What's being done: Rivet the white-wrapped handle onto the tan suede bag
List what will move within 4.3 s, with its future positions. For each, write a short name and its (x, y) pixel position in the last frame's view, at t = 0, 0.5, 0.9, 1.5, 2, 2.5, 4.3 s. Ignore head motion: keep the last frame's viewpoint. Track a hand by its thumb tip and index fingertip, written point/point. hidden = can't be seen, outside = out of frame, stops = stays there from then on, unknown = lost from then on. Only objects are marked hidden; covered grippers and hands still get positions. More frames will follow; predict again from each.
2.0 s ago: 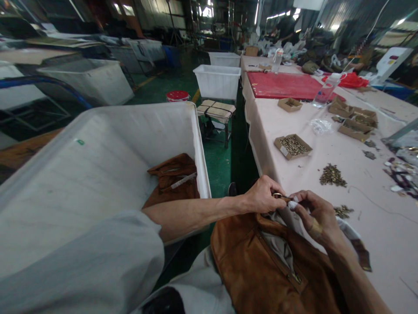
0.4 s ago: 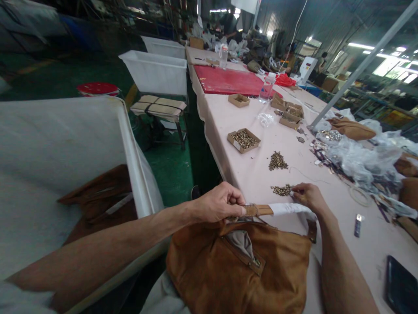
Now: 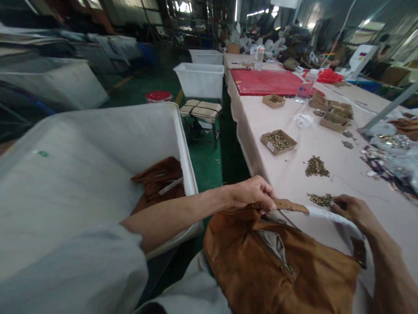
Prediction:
tan suede bag: (274, 266) (269, 268) (267, 269) (266, 269) (268, 272) (267, 276) (270, 257)
white-wrapped handle: (334, 218) (325, 220) (333, 221) (330, 222) (338, 225) (341, 228) (328, 200)
left hand: (276, 212)/(278, 210) (276, 213)/(277, 209) (273, 215)/(277, 211) (273, 214)/(274, 211) (277, 221)/(278, 218) (275, 222)/(281, 207) (280, 189)/(275, 192)
right hand: (330, 204)/(332, 205) (337, 197)/(339, 196) (284, 211)/(280, 207) (283, 212)/(276, 210) (284, 215)/(284, 215) (281, 222)/(284, 216) (339, 269)/(346, 267)

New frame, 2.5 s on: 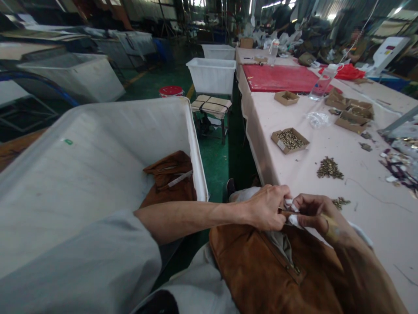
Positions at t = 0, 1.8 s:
tan suede bag: (274, 272) (277, 254)
white-wrapped handle: (358, 232) (344, 202)
left hand: (285, 220)/(292, 206) (293, 188)/(286, 191)
right hand: (292, 221)/(294, 215) (350, 275)/(358, 273)

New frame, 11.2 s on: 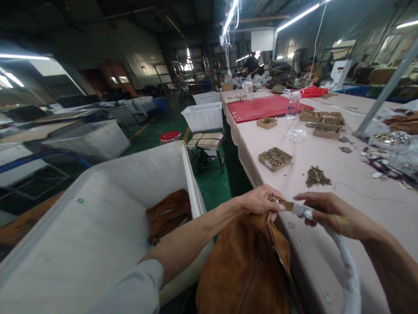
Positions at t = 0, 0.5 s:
left hand: (289, 214)/(290, 213) (282, 210)/(281, 215)
right hand: (305, 214)/(294, 209) (302, 222)/(294, 221)

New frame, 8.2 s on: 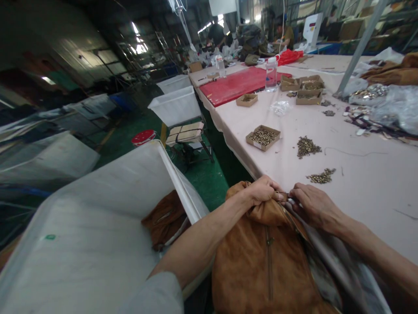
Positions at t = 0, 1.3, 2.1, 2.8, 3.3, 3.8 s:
tan suede bag: (265, 257) (270, 260) (269, 259) (265, 253) (265, 238) (260, 231)
white-wrapped handle: (358, 266) (373, 279) (374, 279) (368, 259) (347, 240) (336, 241)
left hand: (288, 203)/(287, 201) (292, 204)/(295, 201) (292, 207)/(289, 201) (300, 193)/(294, 192) (293, 192)/(289, 196) (289, 193)/(285, 196)
right hand: (294, 202)/(294, 202) (297, 200)/(299, 203) (295, 201)/(297, 206) (308, 192)/(304, 187) (320, 180)/(313, 177) (334, 168)/(329, 168)

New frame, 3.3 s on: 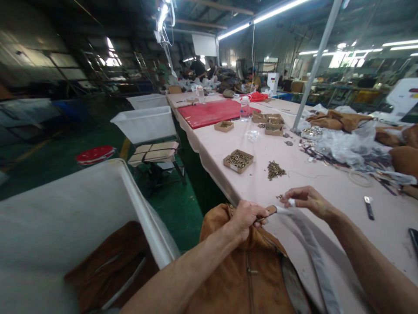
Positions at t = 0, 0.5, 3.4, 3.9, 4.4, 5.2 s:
tan suede bag: (247, 266) (242, 261) (217, 234) (215, 237) (234, 270) (255, 273)
white-wrapped handle: (315, 255) (308, 258) hidden hidden (302, 239) (281, 200)
left hand: (270, 214)/(267, 218) (267, 215)/(263, 219) (265, 229)/(262, 220) (275, 234)/(267, 222) (265, 208)/(261, 198) (252, 184)/(255, 187)
right hand: (290, 201)/(285, 199) (300, 191)/(296, 191) unknown

